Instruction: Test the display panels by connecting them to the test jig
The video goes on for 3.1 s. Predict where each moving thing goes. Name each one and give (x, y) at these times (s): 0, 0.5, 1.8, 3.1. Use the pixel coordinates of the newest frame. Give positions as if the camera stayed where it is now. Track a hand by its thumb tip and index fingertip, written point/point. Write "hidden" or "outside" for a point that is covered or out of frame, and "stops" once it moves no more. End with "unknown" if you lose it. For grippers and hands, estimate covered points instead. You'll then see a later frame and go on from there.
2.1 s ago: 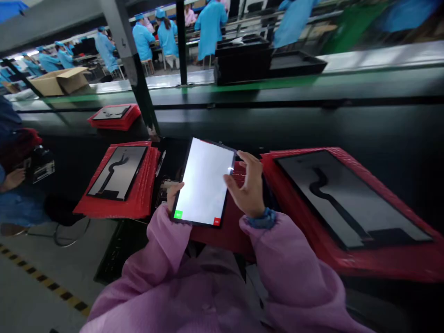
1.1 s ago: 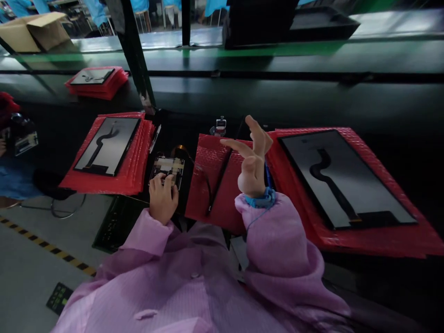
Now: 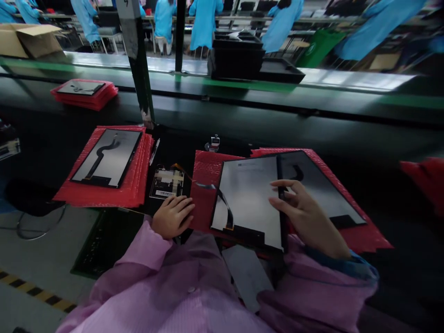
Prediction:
display panel with black flex cable: (248, 201) (222, 185) (222, 180) (228, 180)
red bubble-wrap sleeve: (212, 192) (212, 192) (212, 192) (232, 187)
left hand: (191, 214)/(195, 205) (189, 213)/(195, 203) (192, 173)/(190, 177) unknown
right hand: (266, 195)/(270, 185) (236, 182)/(244, 177) (193, 177)/(196, 183) (259, 132)/(262, 146)

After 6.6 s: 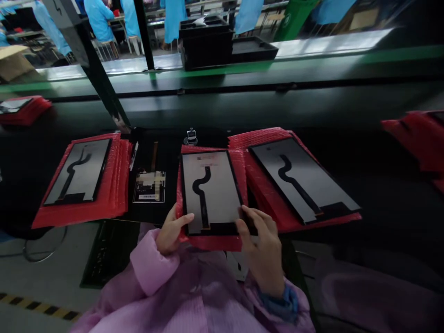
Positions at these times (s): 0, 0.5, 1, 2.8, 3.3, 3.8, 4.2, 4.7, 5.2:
display panel with black flex cable: (211, 191) (197, 187) (199, 180) (200, 189) stops
red bubble-wrap sleeve: (212, 199) (197, 196) (199, 189) (200, 194) stops
orange test jig ribbon cable: (154, 155) (154, 155) (154, 155) (152, 151) (155, 152) (165, 160) (175, 169) (181, 173) (182, 173)
left hand: (198, 214)/(194, 202) (174, 199)/(178, 198) (183, 218)/(180, 203) (160, 153)/(162, 152) (160, 150)/(165, 154) (168, 159)/(172, 166) (175, 169)/(178, 173) (178, 175)/(180, 177) (179, 174)/(180, 177)
right hand: (238, 220)/(238, 206) (219, 208)/(223, 194) (220, 200)/(224, 188) (184, 188)/(188, 173) (184, 182)/(195, 157) unknown

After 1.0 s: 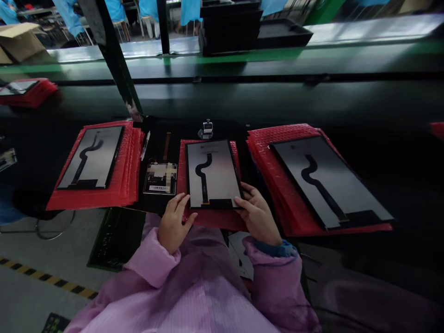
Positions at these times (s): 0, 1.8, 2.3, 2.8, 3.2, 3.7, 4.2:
display panel with black flex cable: (213, 174) (211, 183) stops
orange test jig ribbon cable: (166, 146) (164, 140) (167, 142) (177, 151) (187, 161) (193, 165) (194, 165)
left hand: (192, 211)/(190, 196) (172, 143)/(174, 142) (172, 140)/(177, 145) (180, 150)/(184, 157) (187, 161)/(189, 165) (190, 167)/(192, 170) (190, 166)/(192, 169)
right hand: (234, 195)/(237, 184) (195, 181)/(199, 166) (197, 175)/(209, 149) unknown

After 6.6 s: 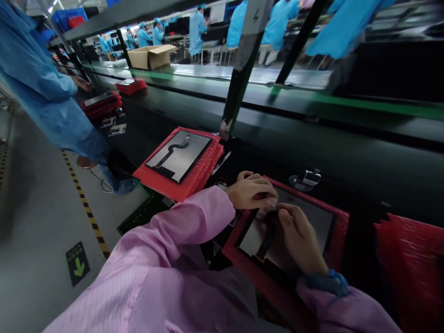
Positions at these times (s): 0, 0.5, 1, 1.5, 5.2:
display panel with black flex cable: (286, 231) (286, 231) (286, 231) (286, 231) (274, 196)
orange test jig ribbon cable: (263, 192) (253, 179) stops
left hand: (273, 202)/(272, 200) (217, 212)/(221, 203) (235, 223)/(235, 206) (234, 221)/(237, 205) (252, 181)/(261, 189)
right hand: (279, 209)/(272, 208) (292, 211)/(290, 207) (293, 208)/(294, 203) (316, 214)/(316, 208) (242, 240)/(265, 213)

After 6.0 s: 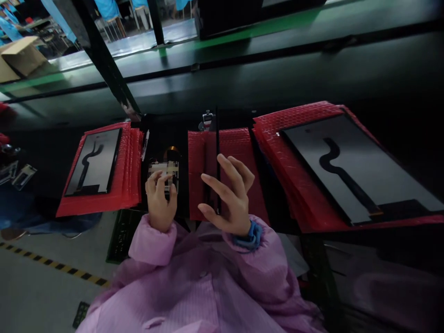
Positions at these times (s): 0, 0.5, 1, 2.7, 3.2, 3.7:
display panel with black flex cable: (218, 165) (207, 164) (207, 163) (222, 178) (217, 174) (213, 177)
left hand: (176, 184)/(175, 176) (177, 189)/(176, 178) (177, 191)/(178, 181) (190, 203)/(190, 187) (191, 192)/(195, 178) (189, 173)/(196, 168)
right hand: (198, 204)/(196, 177) (191, 201)/(190, 175) (193, 200)/(192, 176) (243, 199)/(251, 185) (233, 193)/(249, 177) unknown

